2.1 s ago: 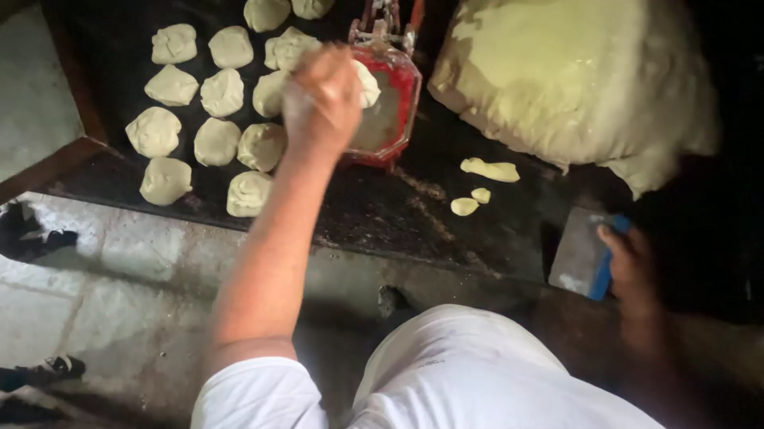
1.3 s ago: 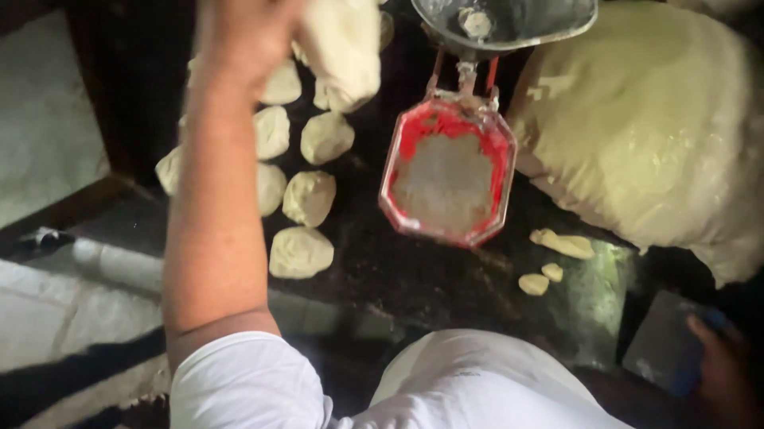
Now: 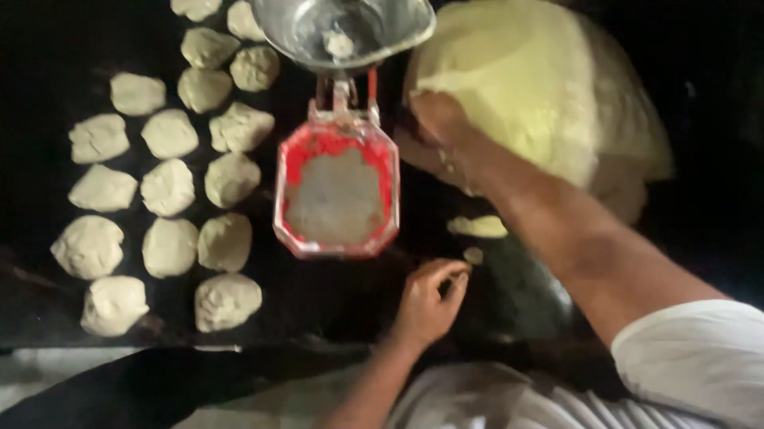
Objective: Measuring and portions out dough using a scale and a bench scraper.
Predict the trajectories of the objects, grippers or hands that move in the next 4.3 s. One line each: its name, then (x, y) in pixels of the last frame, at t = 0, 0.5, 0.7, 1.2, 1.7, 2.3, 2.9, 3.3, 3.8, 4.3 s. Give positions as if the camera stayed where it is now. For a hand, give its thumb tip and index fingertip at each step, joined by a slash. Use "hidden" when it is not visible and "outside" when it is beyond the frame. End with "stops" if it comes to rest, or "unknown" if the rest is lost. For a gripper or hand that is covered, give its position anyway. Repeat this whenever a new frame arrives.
metal bench scraper with blue handle: (507, 188) (427, 105) (443, 108) (484, 116) (528, 124) (641, 170) (538, 248) (600, 266) (579, 284) (514, 254)
pale dough portion: hidden hidden hidden hidden hidden hidden (398, 285) (400, 170) (486, 226) (513, 303)
long strip of dough: hidden (466, 157) (456, 137) (446, 175) (488, 197) (491, 191) (504, 168) stops
left hand: (465, 275)/(465, 268) (435, 198)/(388, 172) (414, 144)/(379, 121) (444, 223)/(441, 207) (410, 291)/(401, 280) (421, 291)/(416, 274) (356, 289)/(353, 256) (407, 170)/(365, 108) (483, 258)/(491, 247) (505, 305)/(514, 301)
right hand: (416, 116)/(414, 109) (430, 111)/(441, 107) (412, 120)/(412, 115) (450, 134)/(459, 124) (522, 129)/(523, 117) (619, 153)/(654, 158) (525, 218)/(517, 216) (602, 238)/(593, 235) (588, 258)/(575, 255) (489, 232)/(501, 228)

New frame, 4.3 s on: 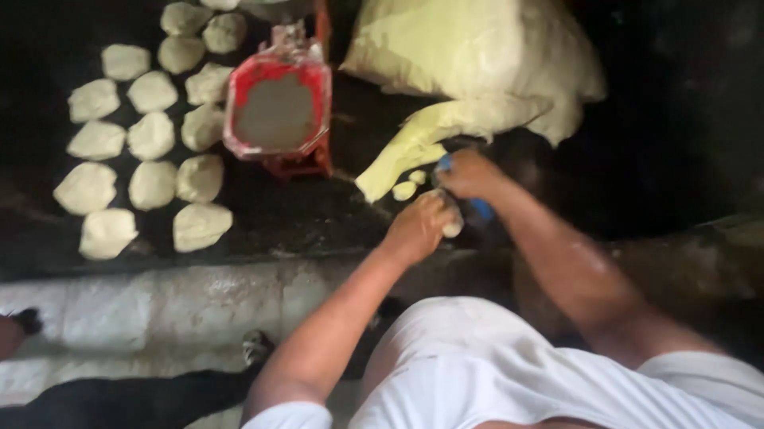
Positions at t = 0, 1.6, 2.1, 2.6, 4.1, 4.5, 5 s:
metal bench scraper with blue handle: (463, 191) (522, 186) (544, 197) (546, 192) (528, 196) (523, 199) (466, 201)
pale dough portion: (446, 218) (290, 76) (190, 26) hidden hidden hidden hidden
small dough scrap: (403, 191) (403, 191) (403, 191) (403, 191) (421, 176) hidden hidden
small dough scrap: (418, 176) (418, 176) (418, 176) (418, 176) (418, 176) (418, 176) (402, 197)
left hand: (440, 220)/(448, 217) (317, 82)/(287, 33) outside unknown
right hand: (438, 172)/(451, 169) (527, 163)/(523, 164) (553, 171)/(549, 174) (556, 166)/(552, 170) (535, 167)/(528, 169) (530, 172)/(525, 173) (453, 178)/(454, 174)

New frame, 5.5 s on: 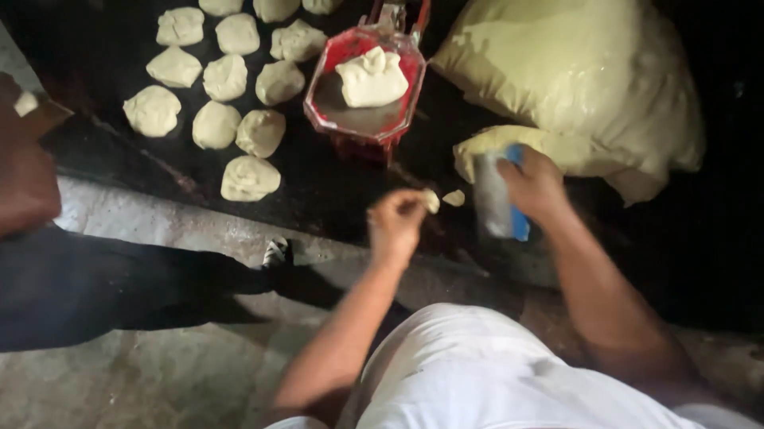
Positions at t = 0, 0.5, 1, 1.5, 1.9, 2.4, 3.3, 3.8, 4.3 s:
metal bench scraper with blue handle: (501, 193) (578, 251) (587, 265) (609, 296) (591, 257) (508, 193) (596, 262) (604, 259) (609, 261)
pale dough portion: (371, 79) (371, 79) (383, 90) hidden hidden hidden hidden hidden hidden
pale dough portion: hidden hidden hidden hidden hidden (484, 179) (423, 128) stops
small dough scrap: (431, 200) (460, 201) (460, 201) (460, 201) (460, 201) (460, 201) (460, 201) (460, 201) hidden
left hand: (424, 197)/(422, 191) (364, 83)/(366, 57) (380, 97)/(381, 77) outside outside (496, 200)/(473, 135) (415, 74)/(376, 30) (436, 122)/(421, 59) (457, 152)/(447, 139)
right hand: (500, 161)/(507, 153) (593, 225)/(591, 220) (604, 238)/(599, 235) (622, 290)/(620, 282) (622, 250)/(616, 240) (502, 141)/(509, 143) (618, 234)/(611, 232) (626, 233)/(617, 232) (634, 235)/(629, 231)

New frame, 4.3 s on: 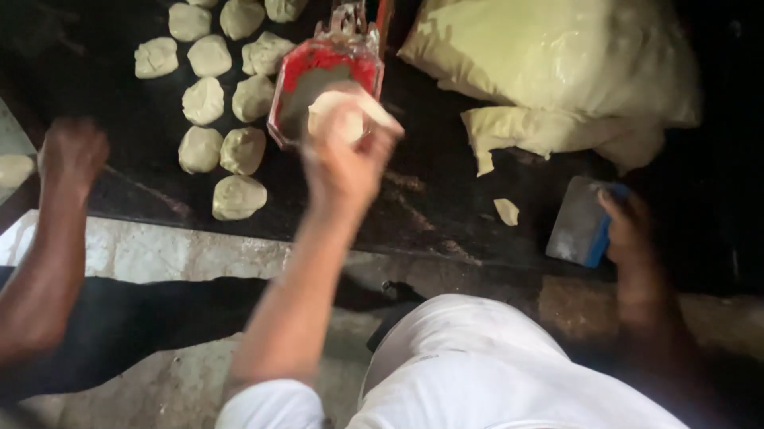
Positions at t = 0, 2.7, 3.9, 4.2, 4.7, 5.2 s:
metal bench scraper with blue handle: (585, 223) (635, 238) (580, 219) (581, 229) (587, 225) (589, 231)
pale dough portion: hidden hidden (330, 69) (330, 69) (330, 69) (350, 78)
left hand: (394, 135)/(381, 122) outside (361, 90)/outside (317, 44)/outside (385, 104)/(378, 66) (354, 100)/(353, 66)
right hand: (606, 193)/(602, 190) (655, 234)/(660, 214) (595, 187)/(586, 191) (598, 196)/(588, 201) (608, 192)/(598, 192) (613, 195)/(608, 193)

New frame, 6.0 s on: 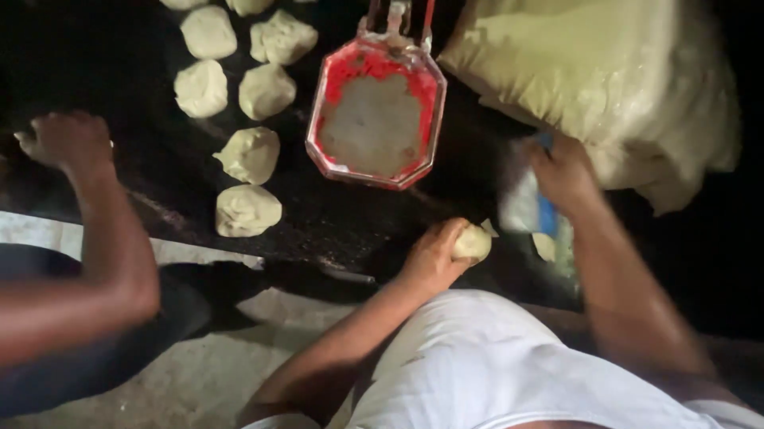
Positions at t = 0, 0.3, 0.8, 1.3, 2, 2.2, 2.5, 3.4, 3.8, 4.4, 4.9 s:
metal bench scraper with blue handle: (528, 186) (491, 232) (594, 199) (585, 223) (581, 124) (551, 133) (627, 156) (601, 252) (597, 245) (574, 237) (593, 227)
pale dough portion: (470, 242) (455, 227) outside hidden hidden hidden hidden hidden hidden hidden hidden
leaf-shaped dough scrap: (544, 247) (544, 247) (544, 247) (544, 247) (544, 247) (544, 247) (544, 247) (544, 247) (556, 248) (552, 246) (527, 237)
left hand: (472, 259)/(464, 220) (467, 253)/(454, 213) outside outside (520, 232)/(527, 207) (531, 216)/(534, 204) (558, 184)/(546, 146) (486, 159)/(486, 115) (537, 258)/(548, 240) (542, 252)/(545, 240) (517, 238)/(518, 231)
right hand: (520, 147)/(520, 155) (492, 172)/(503, 169) (618, 171)/(616, 177) (607, 194)/(611, 191) (584, 130)/(586, 121) (558, 127)/(558, 117) (601, 135)/(611, 133) (612, 225)/(609, 214) (606, 222)/(598, 225) (567, 215)/(571, 212) (611, 204)/(612, 187)

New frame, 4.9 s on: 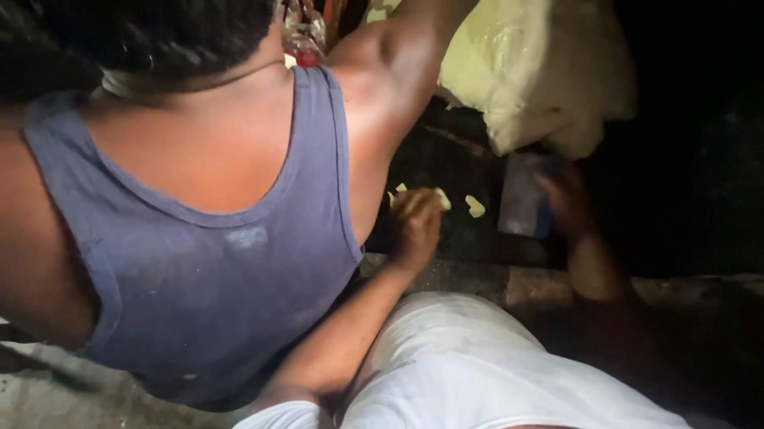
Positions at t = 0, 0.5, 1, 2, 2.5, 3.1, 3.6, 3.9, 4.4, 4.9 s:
metal bench scraper with blue handle: (528, 194) (554, 196) (542, 194) (555, 200) (551, 203) (564, 197) (575, 198) (580, 199) (510, 144) (497, 117)
pale dough portion: (284, 63) (284, 63) (284, 63) (306, 73) (415, 144) (418, 186) (243, 84) (72, 29) hidden hidden
leaf-shaped dough scrap: (442, 199) (418, 199) (406, 186) hidden hidden hidden hidden hidden hidden hidden
left hand: (435, 201)/(435, 194) (416, 207)/(414, 205) (408, 183)/(398, 171) (327, 97)/(315, 53) (425, 186)/(417, 149) (413, 188)/(423, 164) (249, 99)/(259, 83) (89, 41)/(64, 8) (357, 164)/(354, 130) (478, 173)/(480, 166)
right hand: (540, 170)/(542, 155) (574, 172)/(568, 157) (563, 175)/(564, 160) (577, 177)/(571, 168) (574, 187)/(568, 175) (580, 187)/(572, 175) (591, 190)/(592, 176) (603, 193)/(600, 185) (511, 146)/(514, 137) (504, 114)/(503, 108)

